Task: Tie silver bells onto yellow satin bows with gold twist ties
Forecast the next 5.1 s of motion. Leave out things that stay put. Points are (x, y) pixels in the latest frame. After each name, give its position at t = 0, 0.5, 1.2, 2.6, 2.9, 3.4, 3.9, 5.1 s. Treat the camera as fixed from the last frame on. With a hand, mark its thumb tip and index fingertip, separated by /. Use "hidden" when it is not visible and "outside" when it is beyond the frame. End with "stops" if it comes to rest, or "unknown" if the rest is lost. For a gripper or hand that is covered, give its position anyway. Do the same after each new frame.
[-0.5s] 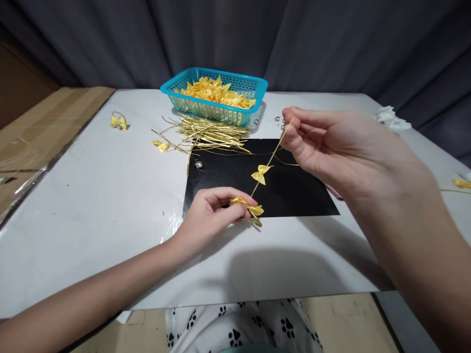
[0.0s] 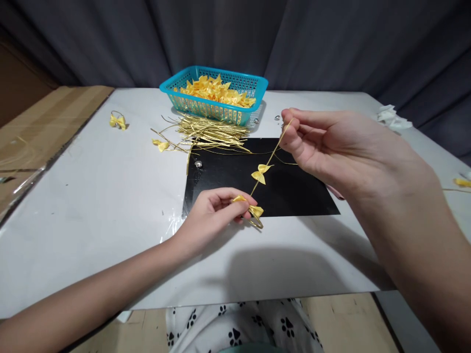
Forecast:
yellow satin bow with silver bell: (248, 206) (245, 208) (256, 205) (252, 204) (253, 207) (264, 217) (267, 211) (253, 199)
pink thread snips: (334, 192) (334, 192) (334, 192) (334, 192) (334, 192) (334, 192) (349, 176) (312, 194)
gold twist tie: (269, 162) (275, 153) (295, 153) (281, 163) (266, 163) (270, 190) (274, 192) (257, 182)
left hand: (251, 202)/(257, 208) (246, 207)/(253, 212) (254, 201)/(264, 199) (256, 204)/(260, 200) (258, 211)/(264, 205) (267, 216)/(273, 212) (278, 204)/(273, 210) (253, 183)/(255, 191)

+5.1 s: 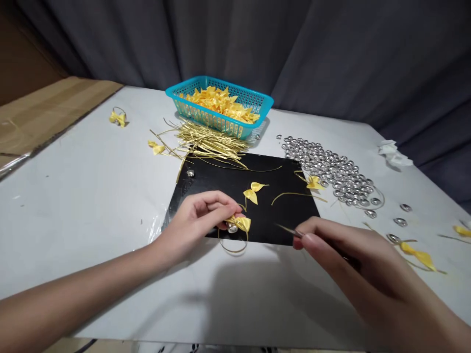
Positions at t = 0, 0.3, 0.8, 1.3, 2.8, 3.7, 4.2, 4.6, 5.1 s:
yellow satin bow with silver bell: (238, 223) (236, 223) (235, 224) (233, 227) (234, 229) (234, 229) (232, 231) (234, 229) (235, 229)
pink thread snips: (298, 234) (265, 228) (250, 227) (246, 226) (246, 225) (246, 224) (244, 226) (244, 223) (244, 221)
right hand: (292, 236)/(300, 260) (264, 227)/(287, 255) (248, 225)/(270, 243) (243, 231)/(267, 246) (242, 230)/(264, 249) (243, 225)/(263, 246) (241, 229)/(263, 247) (242, 225)/(263, 246) (243, 221)/(264, 246)

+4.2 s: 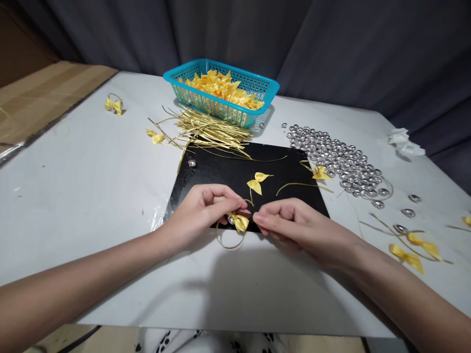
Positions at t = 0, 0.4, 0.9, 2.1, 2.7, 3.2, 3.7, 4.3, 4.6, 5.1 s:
yellow satin bow with silver bell: (236, 221) (238, 218) (240, 218) (240, 219) (240, 219) (239, 222) (224, 217) (223, 201) (256, 181) (252, 190)
pink thread snips: (249, 216) (250, 213) (250, 211) (249, 210) (249, 210) (248, 212) (273, 216) (333, 202) stops
gold twist tie: (250, 200) (251, 199) (252, 197) (251, 195) (251, 195) (252, 195) (244, 193) (231, 183) (224, 179) (224, 179)
left hand: (247, 199)/(248, 210) (249, 197)/(248, 209) (249, 196)/(247, 207) (249, 193)/(245, 203) (249, 193)/(244, 203) (250, 194)/(244, 203) (241, 185)/(240, 195) (229, 173)/(231, 183) (214, 168)/(210, 162) (244, 188)/(240, 196)
right hand: (246, 219)/(268, 237) (248, 214)/(268, 235) (248, 210)/(270, 236) (249, 208)/(272, 235) (248, 208)/(267, 234) (247, 209)/(268, 236) (269, 212)/(289, 232) (228, 209)/(233, 218) (261, 196)/(264, 204) (257, 202)/(252, 199)

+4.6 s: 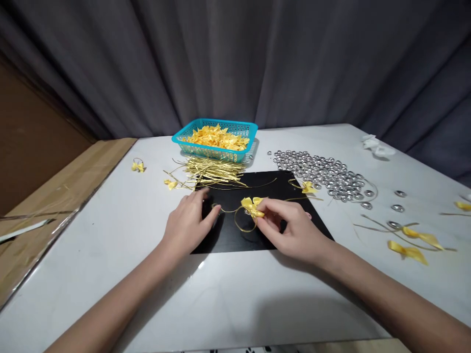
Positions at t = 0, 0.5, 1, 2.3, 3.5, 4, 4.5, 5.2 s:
yellow satin bow with silver bell: (252, 208) (250, 216) (245, 218) (246, 220) (239, 211) (245, 210) (249, 217) (253, 228)
left hand: (220, 202)/(217, 198) (244, 215)/(243, 221) (243, 217)/(242, 218) (247, 219)/(243, 238) (236, 213)/(243, 224) (239, 212)/(243, 223) (249, 225)/(247, 223) (252, 227)/(250, 239)
right hand: (259, 219)/(262, 225) (256, 225)/(252, 222) (251, 217)/(244, 215) (247, 222)/(245, 226) (250, 223)/(250, 228) (254, 219)/(249, 231) (253, 217)/(254, 215) (251, 222)/(247, 219)

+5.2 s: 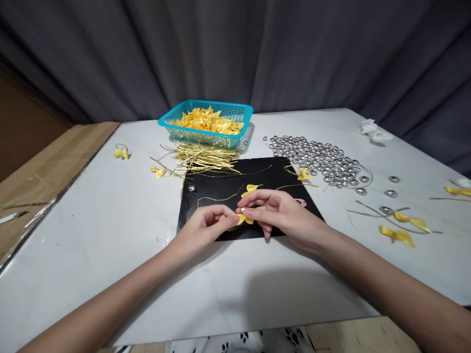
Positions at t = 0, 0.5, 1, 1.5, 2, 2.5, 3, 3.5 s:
yellow satin bow with silver bell: (244, 217) (246, 207) (239, 217) (237, 215) (233, 209) (233, 208) (237, 213) (237, 220)
left hand: (242, 216)/(240, 229) (233, 203)/(230, 218) (242, 217)/(236, 215) (234, 207)/(235, 211) (228, 204)/(226, 208) (227, 201)/(225, 207) (232, 211)/(232, 205) (240, 215)/(240, 217)
right hand: (241, 210)/(238, 208) (243, 212)/(242, 197) (238, 207)/(241, 216) (239, 205)/(243, 215) (241, 207)/(243, 209) (241, 204)/(243, 210) (241, 204)/(243, 203) (238, 212)/(240, 205)

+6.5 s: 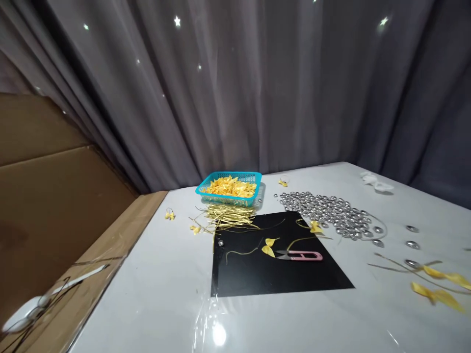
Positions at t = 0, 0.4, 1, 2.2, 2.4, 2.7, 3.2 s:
gold twist tie: (241, 253) (241, 253) hidden (247, 228) (243, 224) (239, 230) (229, 226)

